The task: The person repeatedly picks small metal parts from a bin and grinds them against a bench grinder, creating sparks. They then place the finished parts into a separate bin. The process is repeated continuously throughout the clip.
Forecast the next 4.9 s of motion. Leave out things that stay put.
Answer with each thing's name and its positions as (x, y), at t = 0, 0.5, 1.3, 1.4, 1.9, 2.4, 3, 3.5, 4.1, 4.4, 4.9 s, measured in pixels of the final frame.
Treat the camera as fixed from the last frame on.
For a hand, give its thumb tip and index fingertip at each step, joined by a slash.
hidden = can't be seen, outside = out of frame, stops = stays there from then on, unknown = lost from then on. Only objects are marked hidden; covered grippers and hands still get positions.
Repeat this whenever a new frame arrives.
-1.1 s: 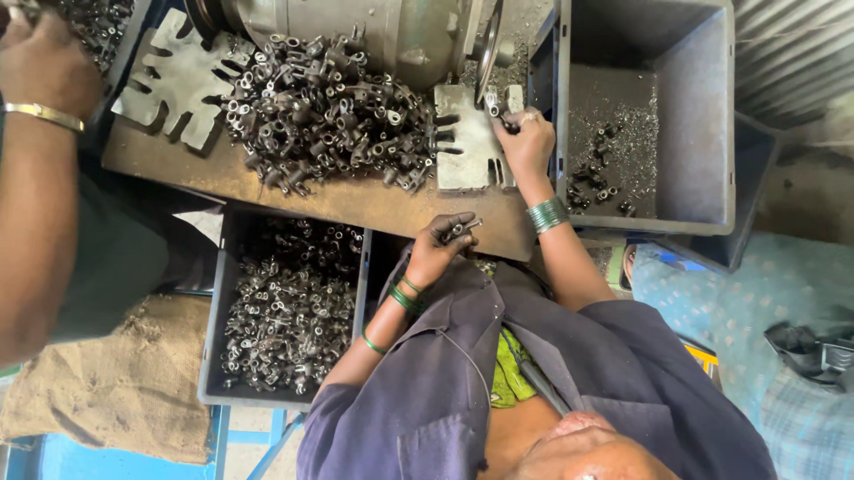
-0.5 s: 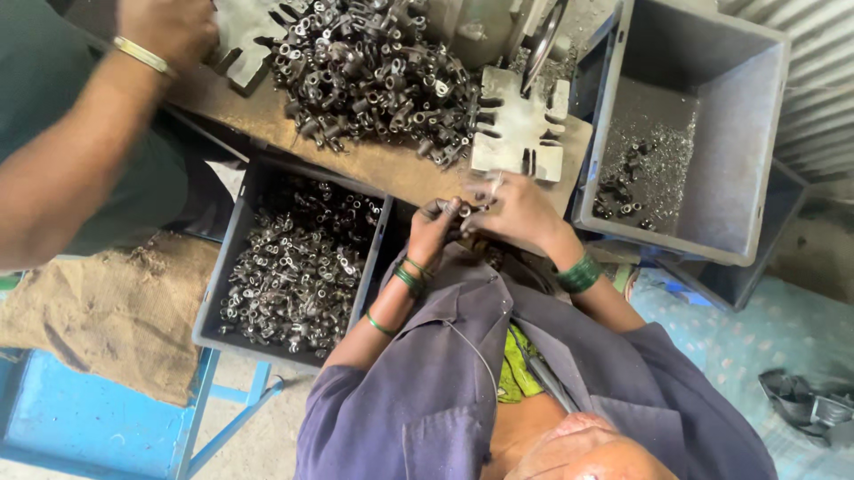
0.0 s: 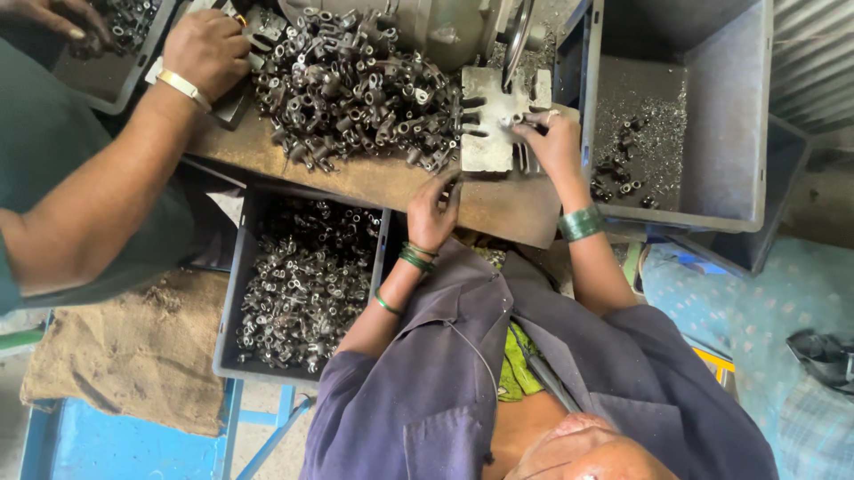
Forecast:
large grey plastic bin: (675, 111) (675, 111) (675, 111) (675, 111) (675, 111) (662, 126) (667, 108) (670, 110) (665, 110) (653, 111) (653, 111)
handful of small metal parts: (618, 173) (618, 173) (618, 173) (618, 173) (618, 173) (618, 173) (589, 174) (565, 189) (567, 172) (534, 154) (545, 186)
small metal part: (515, 121) (512, 96) (510, 95) (513, 99) (461, 184) hidden hidden hidden hidden hidden hidden
left hand: (459, 187)/(458, 172) (445, 186)/(451, 168) (449, 184)/(450, 166) (448, 185)/(449, 167) (445, 177)/(434, 149) (404, 242)/(384, 203) (636, 166)/(640, 129) (567, 204)/(592, 188) (595, 134)/(597, 124) (536, 134)/(545, 125) (546, 165)/(551, 161)
right hand: (512, 132)/(522, 123) (509, 105)/(530, 103) (506, 105)/(526, 107) (508, 109)/(526, 110) (466, 186)/(469, 179) (662, 180)/(669, 180) (617, 218)/(628, 219) (607, 230)/(613, 222) (606, 209)/(613, 213) (566, 195)/(556, 181) (576, 216)/(557, 190)

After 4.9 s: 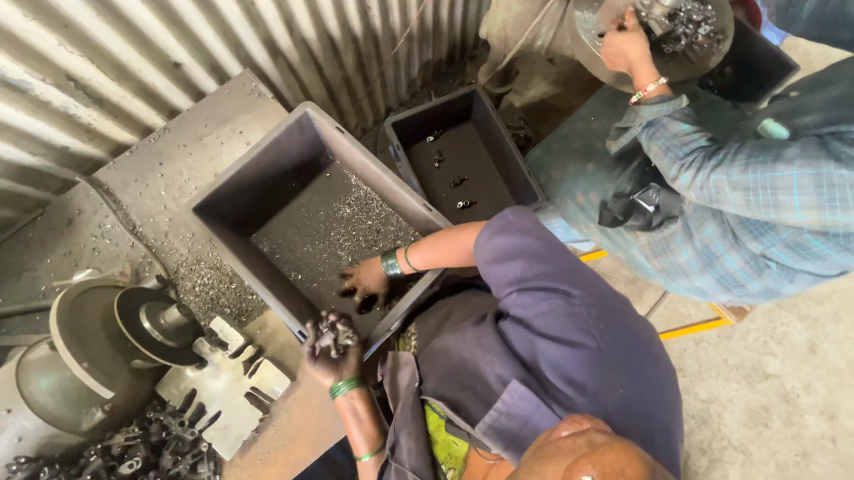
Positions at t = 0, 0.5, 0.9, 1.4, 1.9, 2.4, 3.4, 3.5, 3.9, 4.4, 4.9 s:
handful of small metal parts: (332, 336) (345, 319) (347, 306) (349, 307) (354, 339) (363, 374) (385, 416) (394, 420) outside outside outside
small metal part: hidden hidden hidden hidden hidden (381, 276) (480, 286) (472, 307) (468, 374) (344, 342) (248, 332)
left hand: (312, 330)/(312, 322) (323, 309)/(322, 302) (311, 301)/(335, 278) (312, 309)/(336, 279) (316, 346)/(326, 322) (324, 385)/(332, 358) (350, 403)/(376, 389) (362, 410)/(384, 394) (377, 476)/(402, 457) outside/(317, 470) outside/(284, 466)
right hand: (380, 321)/(348, 321) (370, 298)/(341, 283) (349, 307)/(324, 299) (353, 283)/(321, 266) (384, 281)/(358, 270) (400, 287)/(384, 296) (475, 297)/(471, 290) (470, 317)/(469, 310) (453, 381)/(454, 371) (339, 357)/(337, 348) (244, 343)/(260, 326)

